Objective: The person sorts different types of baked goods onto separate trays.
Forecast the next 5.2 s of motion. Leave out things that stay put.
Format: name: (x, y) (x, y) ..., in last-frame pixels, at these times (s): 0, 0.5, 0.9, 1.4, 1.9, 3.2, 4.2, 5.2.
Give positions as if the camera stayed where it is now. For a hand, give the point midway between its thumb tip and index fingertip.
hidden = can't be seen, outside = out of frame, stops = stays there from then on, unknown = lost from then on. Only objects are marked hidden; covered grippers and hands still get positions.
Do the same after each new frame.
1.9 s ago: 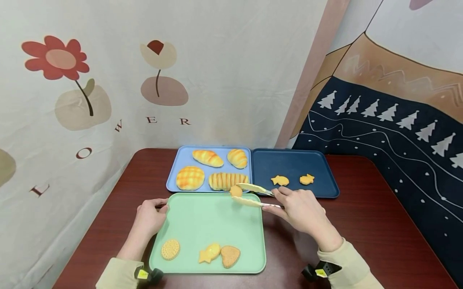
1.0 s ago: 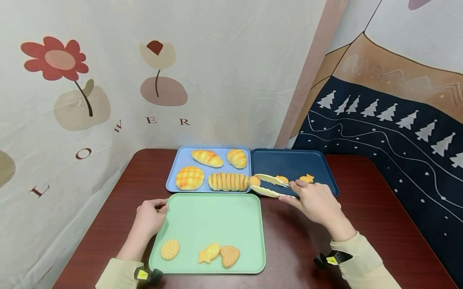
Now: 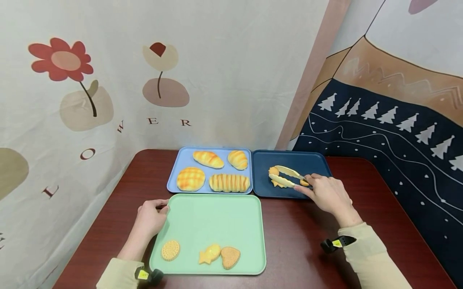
cream-tipped metal tongs: (294, 180) (296, 176) (297, 175) (299, 173) (297, 180) (267, 218) (260, 244) (257, 252)
right hand: (294, 184) (297, 184) (298, 182) (299, 179) (297, 184) (266, 222) (260, 248) (256, 257)

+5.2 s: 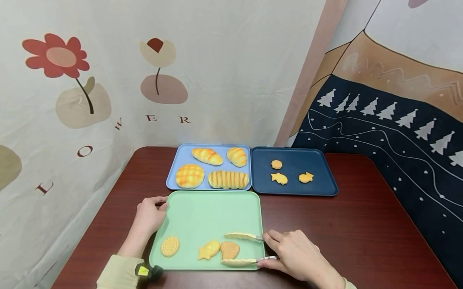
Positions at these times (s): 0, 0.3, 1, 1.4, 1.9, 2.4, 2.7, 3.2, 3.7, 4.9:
cream-tipped metal tongs: (256, 249) (256, 249) (259, 244) (263, 234) (273, 219) (284, 207) (291, 199) (298, 190) (305, 183) (311, 171)
heart-shaped cookie: (229, 251) (230, 248) (232, 240) (238, 230) (249, 211) (259, 198) (267, 189) (277, 179) (287, 173) (297, 164)
right hand: (255, 254) (256, 255) (259, 250) (264, 240) (274, 225) (283, 213) (290, 205) (299, 196) (306, 188) (311, 179)

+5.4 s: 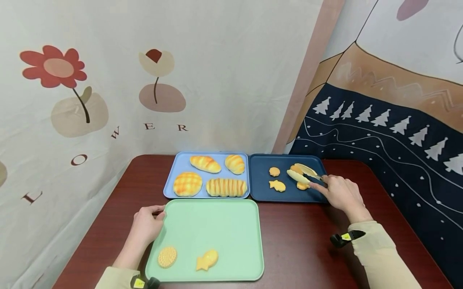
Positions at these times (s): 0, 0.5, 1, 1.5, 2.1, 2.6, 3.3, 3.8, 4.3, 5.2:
cream-tipped metal tongs: (311, 177) (312, 177) (308, 183) (299, 191) (291, 202) (280, 212) (265, 232) (254, 244) (245, 249) (239, 255)
right hand: (311, 184) (312, 186) (307, 188) (299, 195) (288, 204) (277, 214) (260, 236) (250, 248) (244, 254) (239, 258)

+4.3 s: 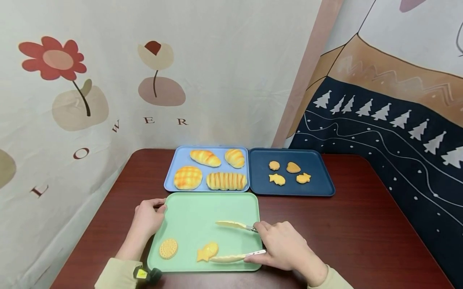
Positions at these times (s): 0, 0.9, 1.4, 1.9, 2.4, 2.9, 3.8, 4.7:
cream-tipped metal tongs: (245, 242) (239, 247) (239, 246) (242, 242) (247, 232) (257, 223) (278, 207) (293, 195)
yellow fish-shaped cookie: (208, 251) (209, 250) (209, 247) (211, 241) (217, 231) (228, 218) (249, 199) (265, 185)
right hand: (244, 246) (239, 250) (239, 251) (242, 247) (248, 237) (259, 229) (277, 214) (292, 202)

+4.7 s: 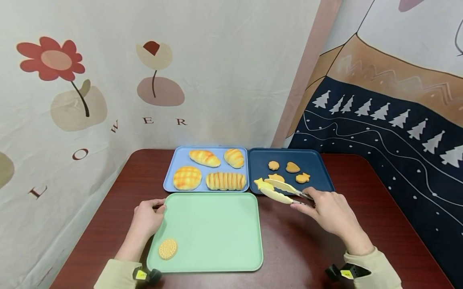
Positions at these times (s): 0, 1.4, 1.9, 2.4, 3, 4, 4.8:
cream-tipped metal tongs: (292, 195) (314, 178) (323, 174) (327, 173) (329, 173) (330, 175) (305, 172)
yellow fish-shaped cookie: (264, 185) (293, 168) (303, 165) (309, 163) (312, 165) stops
right hand: (291, 202) (317, 185) (324, 181) (328, 179) (330, 181) (333, 184) (307, 177)

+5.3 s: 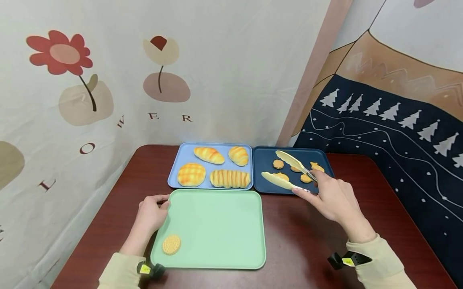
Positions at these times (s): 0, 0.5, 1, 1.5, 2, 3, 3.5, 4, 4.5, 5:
cream-tipped metal tongs: (298, 177) (283, 184) (269, 193) (256, 204) (244, 213) (219, 230) (209, 236) (203, 239) (199, 240) (198, 240)
right hand: (297, 181) (281, 186) (266, 196) (253, 208) (240, 216) (216, 233) (207, 239) (202, 242) (199, 244) (199, 246)

